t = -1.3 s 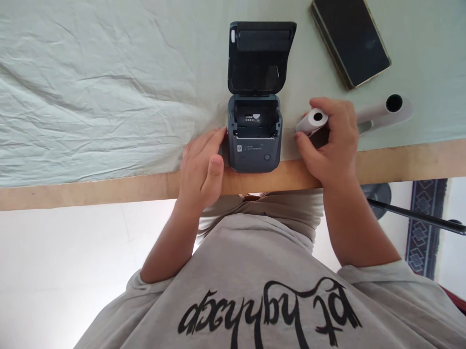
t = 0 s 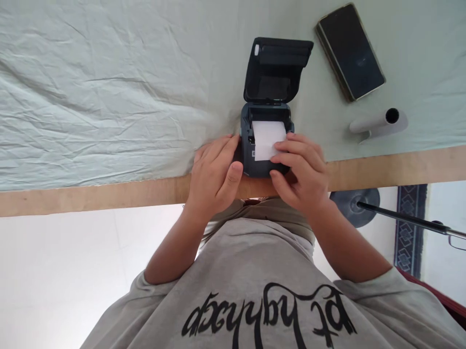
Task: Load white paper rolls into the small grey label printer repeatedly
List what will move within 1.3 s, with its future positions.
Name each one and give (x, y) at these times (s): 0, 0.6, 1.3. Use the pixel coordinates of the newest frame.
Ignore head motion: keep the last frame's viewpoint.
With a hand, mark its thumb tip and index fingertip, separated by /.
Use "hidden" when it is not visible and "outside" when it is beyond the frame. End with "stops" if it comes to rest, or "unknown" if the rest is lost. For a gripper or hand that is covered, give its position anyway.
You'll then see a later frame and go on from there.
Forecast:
white paper roll with narrow core: (269, 136) (249, 138) (253, 154)
left hand: (239, 165)/(245, 136) (244, 159)/(248, 138) (278, 16)/(295, 45)
right hand: (272, 168)/(269, 164) (278, 180)/(272, 180) (283, 177)/(282, 186)

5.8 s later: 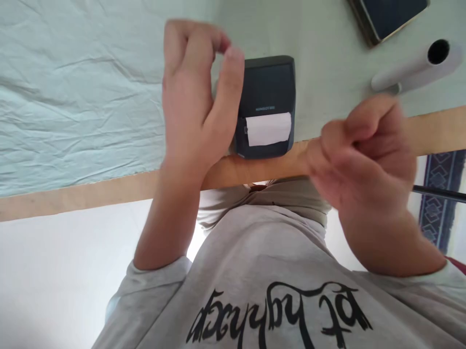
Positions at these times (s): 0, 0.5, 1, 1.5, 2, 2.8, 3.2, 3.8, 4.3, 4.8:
white paper roll with narrow core: (269, 129) (269, 129) (269, 129) (269, 129) (269, 129) (302, 54) (366, 57) (339, 61) stops
white paper roll with wide black core: (414, 67) (414, 67) (414, 67) (414, 67) (414, 67) (414, 67) (414, 67) (414, 67) (371, 67) (270, 65)
left hand: (229, 58)/(238, 58) (269, 160)/(237, 98) (268, 158)/(237, 96) (264, 148)/(232, 96) (259, 143)/(232, 98) (227, 146)/(233, 98) (227, 142)/(234, 95) (229, 138)/(234, 94) (229, 136)/(234, 95) (229, 137)/(233, 99)
right hand: (345, 138)/(359, 150) (285, 108)/(288, 59) (295, 103)/(297, 46) (302, 94)/(309, 49) (316, 6)/(301, 8) (314, 58)/(312, 16) (325, 70)/(342, 55) (401, 61)/outside (340, 92)/(410, 23) (269, 78)/(262, 67)

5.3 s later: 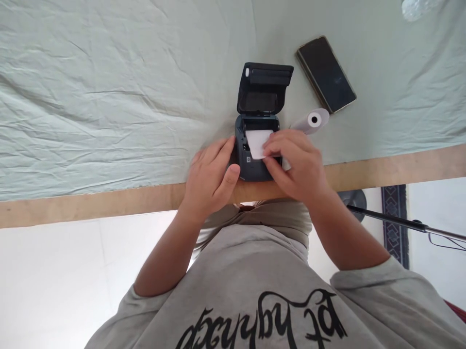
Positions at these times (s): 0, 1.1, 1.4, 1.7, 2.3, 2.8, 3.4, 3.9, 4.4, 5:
small grey label printer: (258, 146) (265, 146) (262, 145) (261, 147) (257, 157) (261, 150) (262, 146) stops
white paper roll with wide black core: (259, 142) (267, 149) (264, 160) stops
left hand: (238, 166)/(237, 138) (243, 41)/(243, 58) (246, 27)/(266, 54) (296, 87)/(282, 96) (297, 104)/(278, 122) (300, 98)/(281, 113) (219, 129)/(220, 144) (227, 146)/(230, 144) (225, 141)/(228, 147) (264, 184)/(242, 134)
right hand: (267, 156)/(263, 159) (274, 178)/(262, 180) (275, 178)/(262, 180) (274, 178)/(262, 179) (273, 177)/(263, 176) (275, 176)/(264, 179) (273, 177)/(264, 180) (274, 177)/(265, 180) (276, 179)/(270, 173) (273, 176)/(279, 141)

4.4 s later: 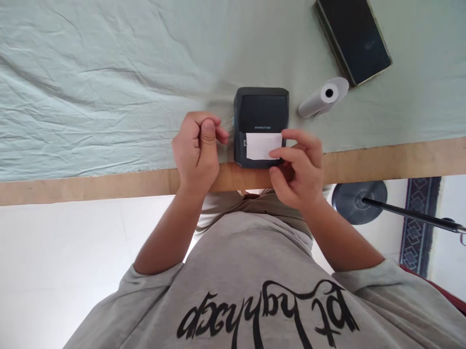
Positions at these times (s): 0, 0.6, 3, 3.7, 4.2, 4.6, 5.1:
white paper roll with wide black core: (263, 145) (262, 144) (262, 144) (262, 144) (260, 124) (448, 57) (376, 88)
left hand: (213, 120)/(221, 128) (264, 172)/(240, 114) (262, 165)/(232, 118) (260, 164)/(235, 123) (261, 165)/(235, 123) (246, 160)/(237, 123) (241, 161)/(237, 121)
right hand: (276, 166)/(269, 159) (274, 163)/(282, 122) (292, 142)/(297, 113) (291, 87)/(291, 82) (260, 117)/(257, 104) (414, 62)/(393, 48) (351, 102)/(375, 87)

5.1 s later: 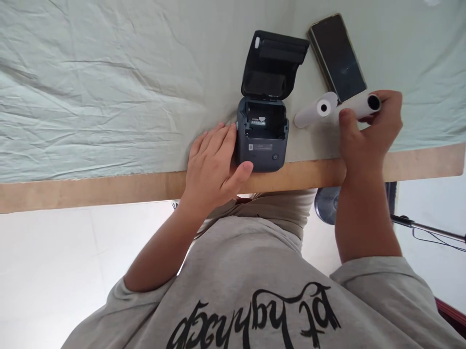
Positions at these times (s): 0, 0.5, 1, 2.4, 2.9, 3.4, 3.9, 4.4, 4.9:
white paper roll with narrow core: (315, 112) (315, 112) (300, 130) (296, 132) (327, 125) (273, 112) (264, 116) (262, 119) (263, 133)
white paper roll with wide black core: (360, 107) (349, 115) stops
right hand: (338, 116)/(357, 105) (318, 126)/(335, 104) (289, 143)/(292, 125) (288, 144)/(290, 117) (316, 133)/(331, 100) (271, 120)/(269, 108) (273, 121)/(272, 118) (258, 120)/(266, 115) (267, 160)/(259, 154)

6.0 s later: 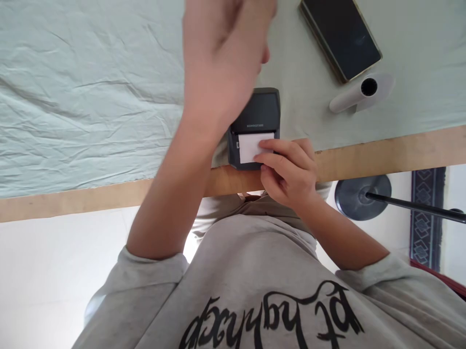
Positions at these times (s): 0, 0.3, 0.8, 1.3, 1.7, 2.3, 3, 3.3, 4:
small grey label printer: (255, 128) (258, 137) (255, 147) (257, 135) (254, 130) (253, 130) (254, 129) (250, 129) (248, 134)
white paper roll with narrow core: (255, 146) (256, 148) (256, 149) (254, 148) (257, 147) (257, 147) (257, 147) (257, 147) (250, 128)
left hand: outside/(268, 44) (288, 65)/(276, 82) (298, 76)/(278, 103) (295, 49)/(290, 70) (246, 124)/(239, 102) (258, 171)/(230, 120) (247, 162)/(230, 121) (247, 162)/(229, 121) (242, 161)/(231, 123)
right hand: (268, 161)/(256, 163) (268, 162)/(255, 161) (266, 160)/(255, 158) (267, 163)/(254, 162) (275, 155)/(274, 133) (272, 148)/(277, 114) (271, 124)/(288, 98) (289, 83)/(285, 71) (262, 127)/(258, 106)

